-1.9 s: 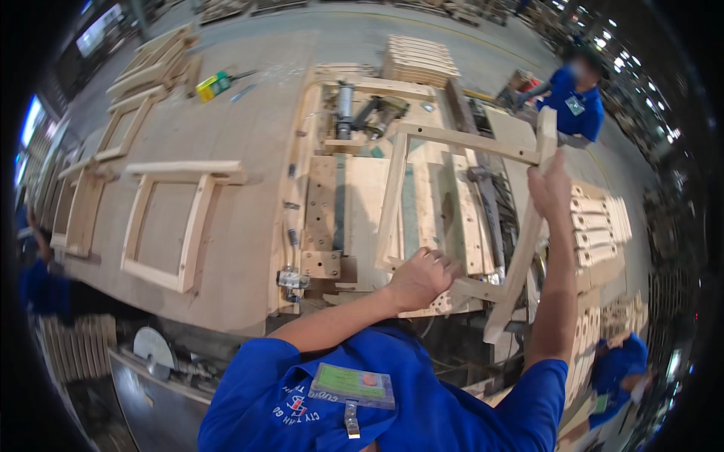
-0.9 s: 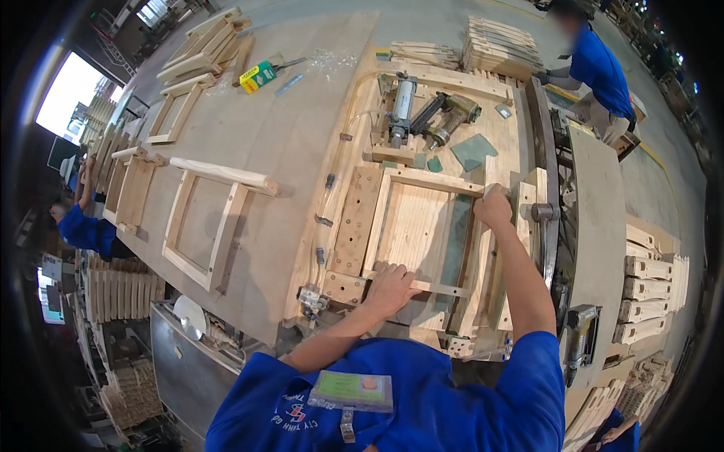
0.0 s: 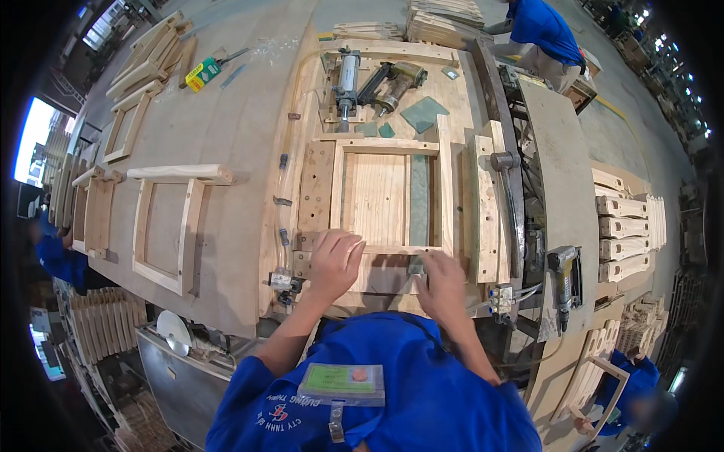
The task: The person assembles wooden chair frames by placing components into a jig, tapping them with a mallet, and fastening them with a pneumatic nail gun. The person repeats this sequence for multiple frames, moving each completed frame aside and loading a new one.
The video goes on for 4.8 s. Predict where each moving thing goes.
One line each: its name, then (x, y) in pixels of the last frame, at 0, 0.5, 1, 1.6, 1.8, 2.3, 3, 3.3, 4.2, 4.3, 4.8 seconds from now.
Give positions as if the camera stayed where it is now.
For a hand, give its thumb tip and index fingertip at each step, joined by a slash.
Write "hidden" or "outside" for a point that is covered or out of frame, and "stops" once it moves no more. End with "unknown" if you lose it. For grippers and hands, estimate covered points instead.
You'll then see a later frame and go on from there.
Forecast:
metal mallet: (509, 201) (509, 201) (510, 199) (503, 196) (618, 253) (553, 219) (475, 121) (469, 150) (486, 195) stops
pneumatic nail gun: (565, 280) (565, 280) (565, 280) (565, 280) (565, 280) (565, 280) (565, 280) (565, 280) (568, 282) (569, 277) (519, 280)
left hand: (360, 245)/(358, 240) (391, 228)/(384, 228) (394, 227)/(385, 228) (394, 226)/(385, 227) (392, 227)/(383, 227) (393, 225)/(384, 227) (392, 227)/(382, 227) (391, 226)/(383, 225) (388, 230)/(382, 229) (393, 231)/(388, 230) (441, 284)/(438, 282)
right hand: (423, 279)/(429, 256) (516, 268)/(533, 254) (508, 245)/(525, 229) (506, 200)/(497, 207) (623, 256)/(595, 235) (543, 243)/(519, 251) (466, 139)/(457, 160) (462, 160)/(459, 178) (554, 289)/(575, 272) (557, 286)/(577, 268) (511, 280)/(513, 279)

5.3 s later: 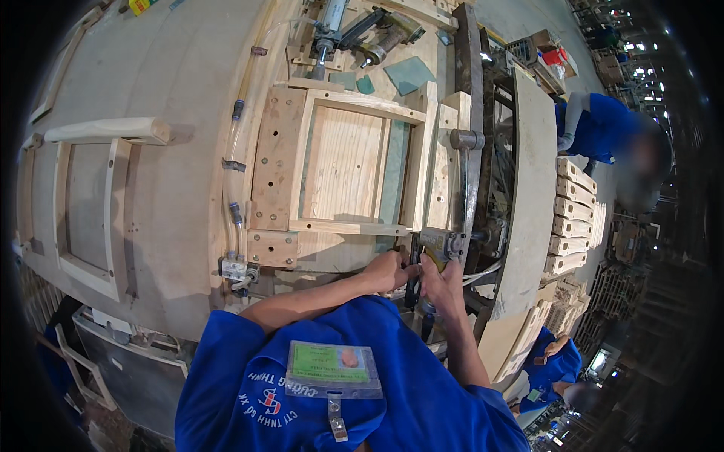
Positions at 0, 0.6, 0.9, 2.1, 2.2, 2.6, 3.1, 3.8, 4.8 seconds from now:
pneumatic nail gun: (434, 266) (452, 175) (452, 137) (330, 89) (332, 90) (345, 125) (323, 213) (391, 228) (521, 270)
left hand: (421, 270)/(402, 278) (438, 197)/(423, 205) (437, 158)/(424, 164) (360, 110)/(362, 118) (360, 109)/(362, 118) (370, 145)/(373, 146) (359, 222)/(368, 223) (338, 243)/(339, 236) (356, 234)/(353, 217)
right hand: (423, 259)/(425, 254) (443, 176)/(444, 184) (443, 130)/(447, 134) (348, 104)/(345, 91) (350, 104)/(347, 92) (357, 143)/(351, 125) (336, 230)/(320, 205) (394, 237)/(396, 218) (449, 287)/(445, 281)

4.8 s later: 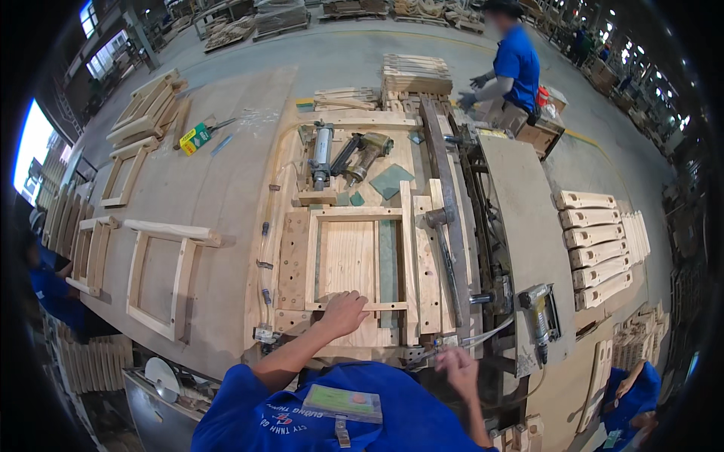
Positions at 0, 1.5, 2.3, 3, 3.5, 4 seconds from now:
wooden chair frame: (362, 260) (318, 213) (133, 305) (203, 321) stops
left hand: (367, 316)/(364, 302) (248, 310)/(211, 297) (148, 320)/(152, 320) (129, 286)/(116, 275) (300, 276)/(294, 254) (380, 310)/(381, 294)
right hand: (455, 348)/(452, 344) (353, 202)/(334, 167) (397, 249)/(394, 231) (392, 373)/(399, 353) outside outside

